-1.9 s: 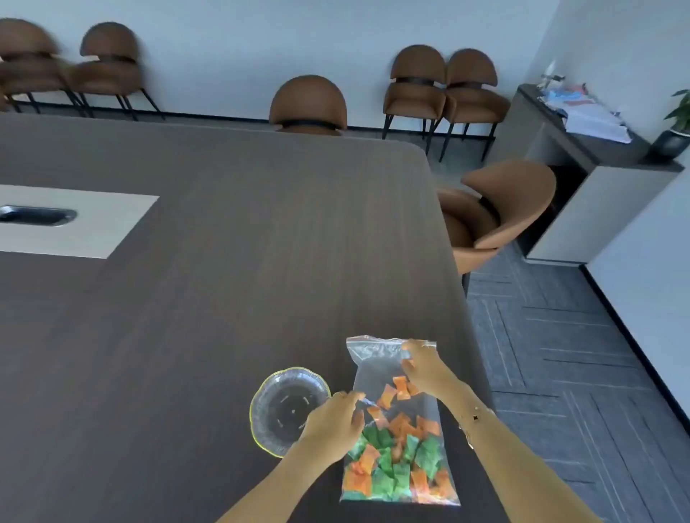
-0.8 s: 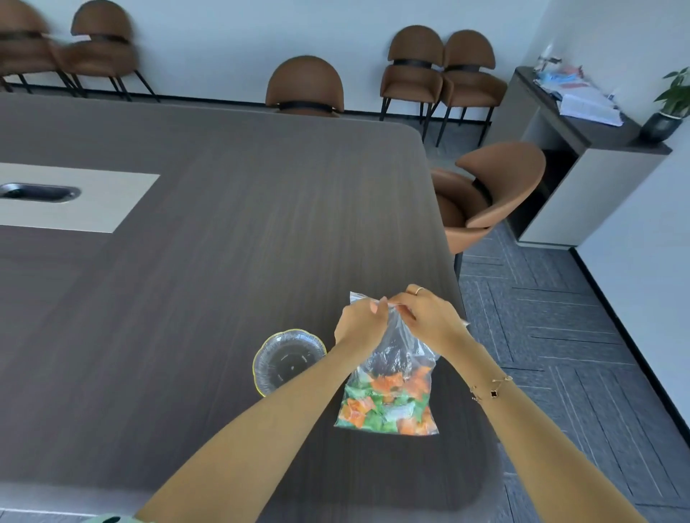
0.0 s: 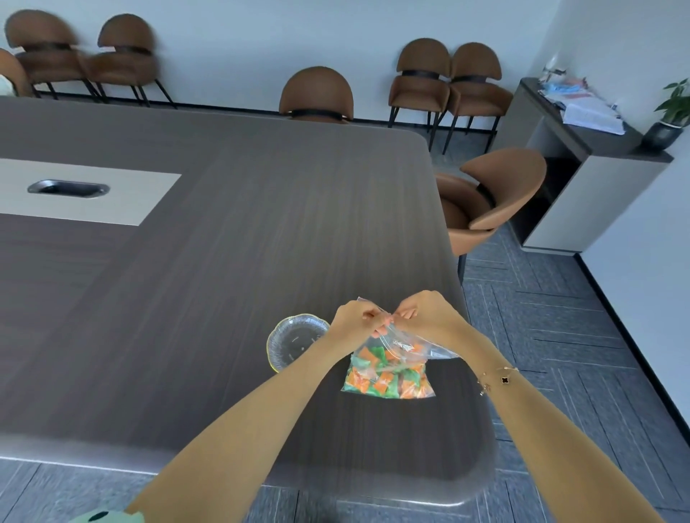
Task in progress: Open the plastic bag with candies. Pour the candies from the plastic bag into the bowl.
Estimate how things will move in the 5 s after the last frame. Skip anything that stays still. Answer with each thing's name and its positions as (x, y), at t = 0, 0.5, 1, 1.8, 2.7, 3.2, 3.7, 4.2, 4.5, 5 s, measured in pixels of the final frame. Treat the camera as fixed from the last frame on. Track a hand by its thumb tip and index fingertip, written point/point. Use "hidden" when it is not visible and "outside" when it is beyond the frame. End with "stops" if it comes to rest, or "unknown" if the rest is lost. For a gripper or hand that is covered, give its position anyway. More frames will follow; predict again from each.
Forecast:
clear plastic zip bag: (392, 356) (392, 365) (390, 364) (385, 368) (385, 357) (368, 355) (380, 353) (345, 338) (321, 338) (306, 343)
orange and green wrapped candies: (388, 374) (387, 382) (389, 383) (387, 384) (387, 382) (365, 380) (377, 380) (340, 374) (325, 373) (310, 373)
left hand: (386, 314)/(388, 323) (372, 330)/(383, 344) (368, 339)/(374, 351) (353, 353)/(342, 363) (342, 357)/(323, 368) (325, 351)/(320, 370) (323, 355)/(329, 351) (317, 397)/(330, 343) (312, 387)/(316, 343) (296, 384)/(299, 351)
right hand: (391, 317)/(393, 324) (383, 332)/(385, 339) (398, 321)/(402, 326) (393, 358)/(414, 368) (412, 324)/(413, 332) (373, 387)/(383, 352) (392, 350)/(388, 360) (345, 346)/(337, 345) (318, 343)/(310, 347) (301, 345)/(313, 350)

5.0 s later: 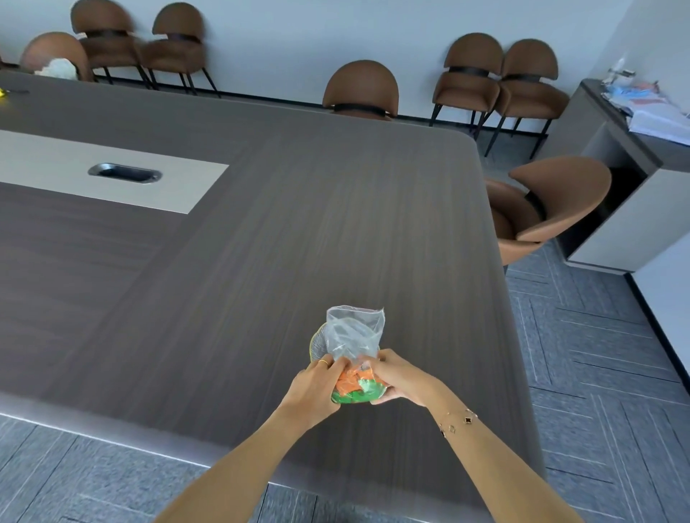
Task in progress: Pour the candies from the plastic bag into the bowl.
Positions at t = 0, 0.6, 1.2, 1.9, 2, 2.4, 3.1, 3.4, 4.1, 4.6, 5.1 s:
clear plastic zip bag: (356, 353) (354, 350) (353, 347) (354, 344) (357, 343) (347, 339) (355, 322) (354, 318) (353, 311) (360, 283) (297, 293)
orange and green wrapped candies: (358, 384) (351, 373) (340, 359) (344, 359) (347, 360) (341, 352) (347, 342) (348, 343) (344, 352) (337, 353) (337, 353)
left hand: (343, 393)/(347, 360) (336, 383)/(346, 341) (331, 351)/(333, 331) (333, 342)/(338, 331) (329, 348)/(340, 342) (310, 334)/(307, 339) (311, 301)/(311, 302) (304, 297)/(311, 293) (316, 272)/(321, 268) (312, 246)/(315, 242) (231, 313)/(238, 310)
right hand: (353, 355)/(361, 359) (363, 358)/(360, 362) (376, 340)/(372, 350) (387, 329)/(381, 344) (390, 330)/(386, 346) (385, 325)/(378, 341) (383, 320)/(385, 324) (381, 312)/(382, 315) (390, 289)/(388, 297) (392, 264)/(389, 265) (322, 326)/(311, 309)

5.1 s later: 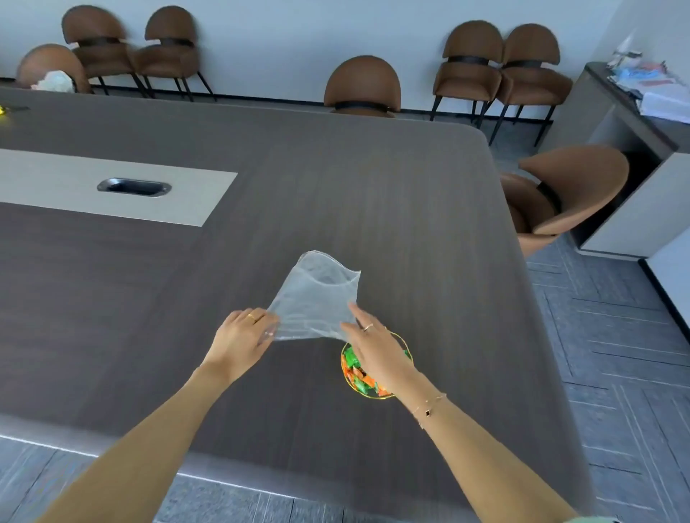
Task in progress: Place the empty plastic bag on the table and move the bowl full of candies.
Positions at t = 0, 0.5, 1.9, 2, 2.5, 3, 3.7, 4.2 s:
clear plastic zip bag: (317, 301) (307, 349) (284, 349) (284, 349) (284, 349) (284, 349) (284, 349) hidden
gold-rimmed glass bowl: (374, 368) (374, 368) (377, 363) (378, 363) (377, 363) (381, 345) (399, 235) (394, 215)
orange and green wrapped candies: (364, 374) (364, 374) (377, 360) (377, 360) (377, 360) (380, 342) (399, 230) (394, 212)
left hand: (264, 333)/(271, 328) (244, 403)/(259, 376) (345, 354)/(346, 341) (346, 353)/(347, 340) (345, 354)/(349, 341) (346, 337)/(352, 327) (377, 224)/(384, 224) (374, 210)/(380, 214)
right hand: (357, 341)/(345, 324) (333, 401)/(318, 376) (408, 369)/(411, 368) (407, 369)/(408, 368) (409, 370)/(403, 372) (411, 351)/(405, 354) (425, 244)/(420, 246) (417, 222)/(413, 225)

